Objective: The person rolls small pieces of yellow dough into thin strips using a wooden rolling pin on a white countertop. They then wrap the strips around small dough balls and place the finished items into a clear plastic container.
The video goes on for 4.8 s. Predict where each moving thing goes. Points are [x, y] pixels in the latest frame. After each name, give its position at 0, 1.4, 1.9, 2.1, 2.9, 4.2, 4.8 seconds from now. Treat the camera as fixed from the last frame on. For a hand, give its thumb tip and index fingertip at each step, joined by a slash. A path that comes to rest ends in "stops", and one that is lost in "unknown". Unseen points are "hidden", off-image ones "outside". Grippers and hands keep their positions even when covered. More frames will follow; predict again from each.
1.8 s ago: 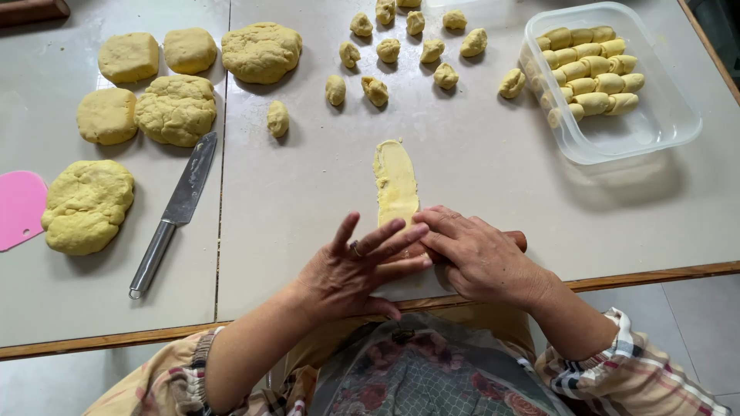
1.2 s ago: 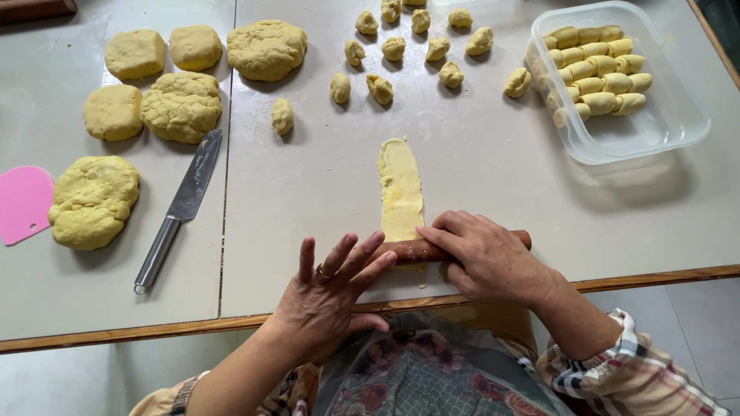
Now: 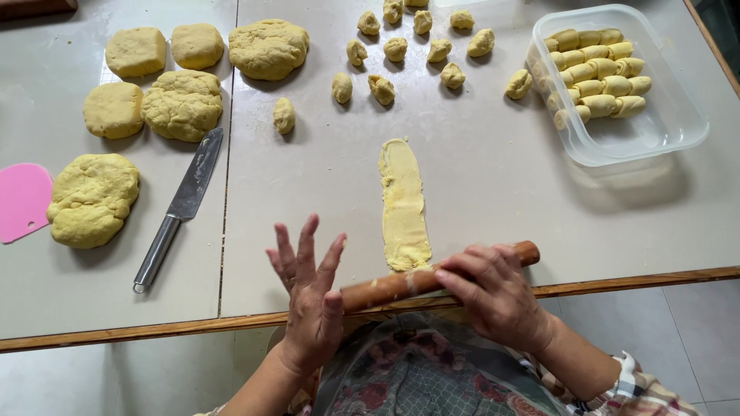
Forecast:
wooden rolling pin: [439, 276] [513, 167] stops
piece of yellow dough: [405, 206] [405, 206] [406, 205] [404, 208] [408, 213] [404, 225] [403, 233]
left hand: [336, 293]/[345, 236] [393, 206]/[376, 172] [401, 178]/[391, 146] [393, 182]/[386, 148] [403, 204]/[386, 163] [386, 215]/[386, 183] [396, 235]/[388, 193]
right hand: [458, 292]/[439, 273] [513, 176]/[508, 146] [416, 164]/[403, 138] [419, 167]/[399, 143] [414, 172]/[397, 137] [419, 202]/[402, 167] [405, 224]/[390, 189]

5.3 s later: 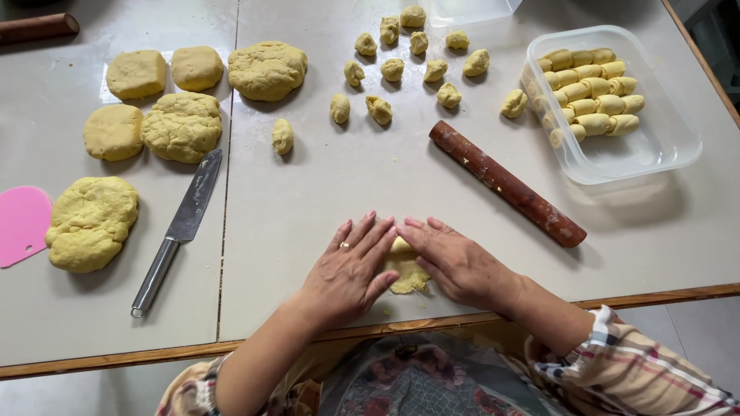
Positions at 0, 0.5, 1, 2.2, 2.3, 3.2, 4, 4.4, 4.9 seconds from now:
piece of yellow dough: [406, 261] [406, 273] [408, 278] hidden hidden [420, 325] [421, 255] [413, 232] [414, 228]
left hand: [401, 277]/[397, 231] [397, 296]/[399, 252] [400, 296]/[397, 246] [395, 338]/[412, 319] [395, 346]/[412, 317] [405, 345]/[418, 316] [410, 258]/[409, 216] [424, 255]/[402, 210] [444, 276]/[414, 223]
right hand: [418, 262]/[396, 227] [426, 277]/[404, 248] [427, 281]/[410, 249] [427, 335]/[411, 311] [435, 332]/[415, 311] [440, 331]/[420, 314] [437, 267]/[432, 232] [433, 241]/[426, 210] [473, 193]/[495, 148]

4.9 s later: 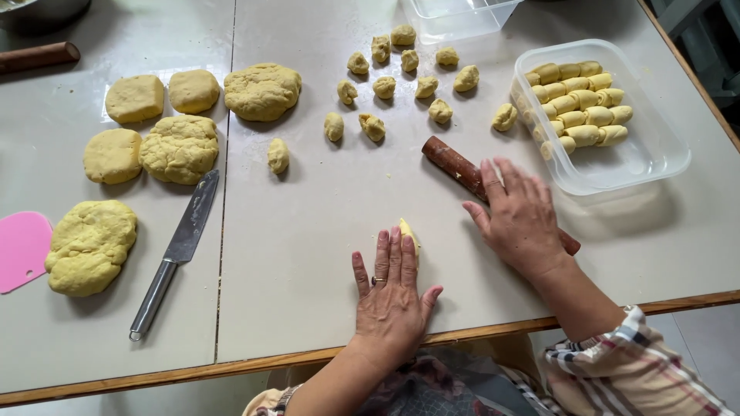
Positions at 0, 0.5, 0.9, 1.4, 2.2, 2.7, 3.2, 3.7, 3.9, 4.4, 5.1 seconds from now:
wooden rolling pin: [501, 196] [494, 210] [463, 252] [454, 243] [443, 227] [449, 237] [445, 243] [458, 223] [459, 220] [453, 224] [449, 228]
left hand: [439, 288]/[407, 237] [433, 272]/[394, 218] [394, 261]/[384, 213] [404, 243]/[388, 209] [411, 256]/[408, 190] [427, 242]/[440, 211] [415, 260]/[456, 236] [430, 306]/[410, 234] [428, 289]/[398, 229] [412, 258]/[403, 240] [436, 293]/[404, 231]
right hand: [466, 205]/[485, 160] [479, 224]/[472, 180] [452, 266]/[425, 240] [419, 265]/[413, 215] [469, 241]/[437, 219] [459, 248]/[421, 200] [459, 249]/[422, 187] [456, 237]/[441, 184] [456, 237]/[442, 184] [448, 243]/[437, 189] [446, 248]/[437, 195]

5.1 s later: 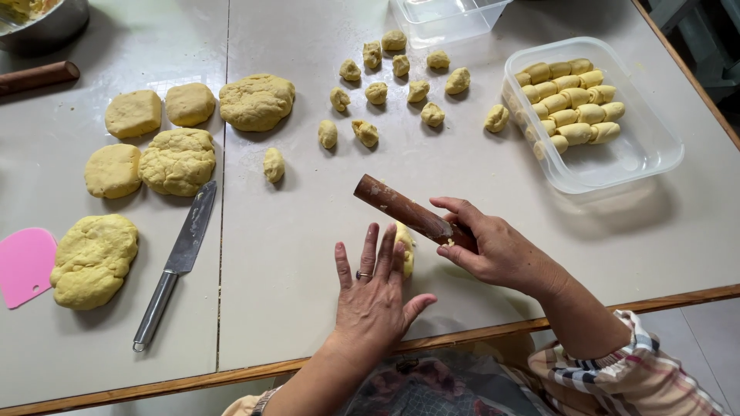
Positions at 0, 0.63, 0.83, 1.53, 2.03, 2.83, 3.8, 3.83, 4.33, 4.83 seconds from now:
wooden rolling pin: [445, 233] [450, 230] [468, 230] [451, 233] [450, 231] [444, 214] [435, 184] [435, 181] [445, 171] [441, 245]
left hand: [435, 297]/[400, 238] [409, 267]/[417, 253] [426, 302]/[410, 245] [405, 249]/[396, 210] [394, 209]/[378, 184] [394, 199]/[385, 171] [387, 161]/[373, 129] [385, 159]/[370, 126] [358, 194]/[350, 157] [390, 217]/[386, 180]
right hand: [442, 253]/[432, 201] [432, 261]/[419, 196] [453, 245]/[435, 209] [430, 248]/[411, 218] [406, 232]/[403, 186] [414, 216]/[412, 197] [408, 188]/[408, 177] [409, 184]/[408, 173] [414, 139]/[425, 158] [399, 242]/[409, 217]

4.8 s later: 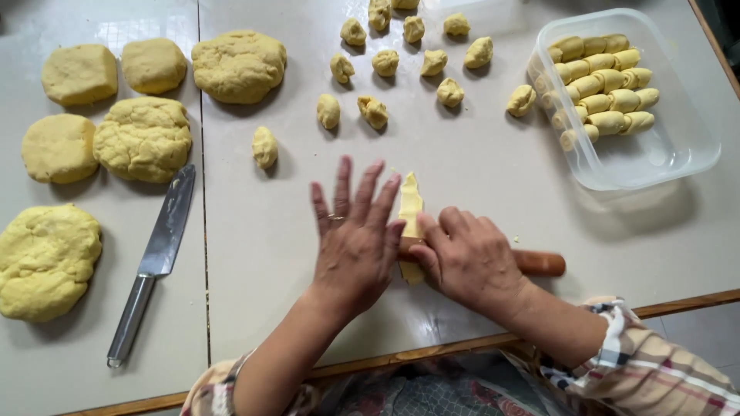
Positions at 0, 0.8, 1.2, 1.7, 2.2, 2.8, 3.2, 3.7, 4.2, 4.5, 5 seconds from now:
wooden rolling pin: [460, 255] [461, 292] [465, 313] [466, 264] [460, 266] [459, 275] [463, 304] [460, 314] [474, 299] [488, 301] [476, 292]
left hand: [402, 222]/[398, 176] [418, 308]/[402, 245] [423, 327]/[407, 266] [407, 265]/[397, 213] [417, 272]/[393, 221] [415, 242]/[393, 203] [427, 332]/[397, 264] [416, 343]/[389, 277] [422, 349]/[399, 277] [426, 298]/[408, 280] [410, 298]/[453, 284]
right hand: [411, 250]/[420, 218] [422, 310]/[421, 262] [427, 330]/[428, 277] [444, 270]/[433, 235] [423, 281]/[417, 237] [417, 261]/[414, 215] [413, 337]/[418, 282] [437, 339]/[443, 291] [472, 315]/[455, 270] [481, 308]/[444, 274] [469, 287]/[453, 301]

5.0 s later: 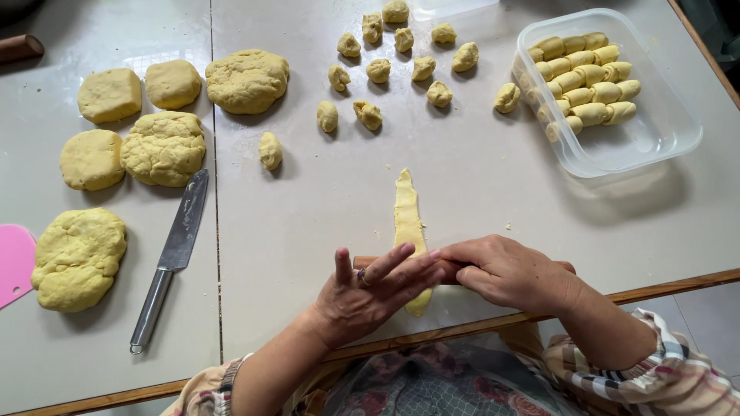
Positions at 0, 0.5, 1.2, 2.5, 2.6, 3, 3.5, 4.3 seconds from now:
wooden rolling pin: [465, 272] [489, 267] [516, 311] [462, 222] [470, 217] [453, 204] [453, 199] [461, 169]
left hand: [403, 279]/[442, 263] [424, 353]/[418, 273] [438, 347]/[406, 265] [404, 215]/[389, 188] [400, 211]/[387, 189] [398, 189]/[377, 154] [391, 167]/[366, 129] [361, 150]/[374, 120]
right hand: [457, 267]/[445, 282] [480, 276]/[465, 246] [487, 322]/[486, 282] [437, 223]/[429, 183] [438, 259]/[426, 221] [425, 213]/[417, 191] [428, 214]/[431, 189] [433, 148]/[434, 133]

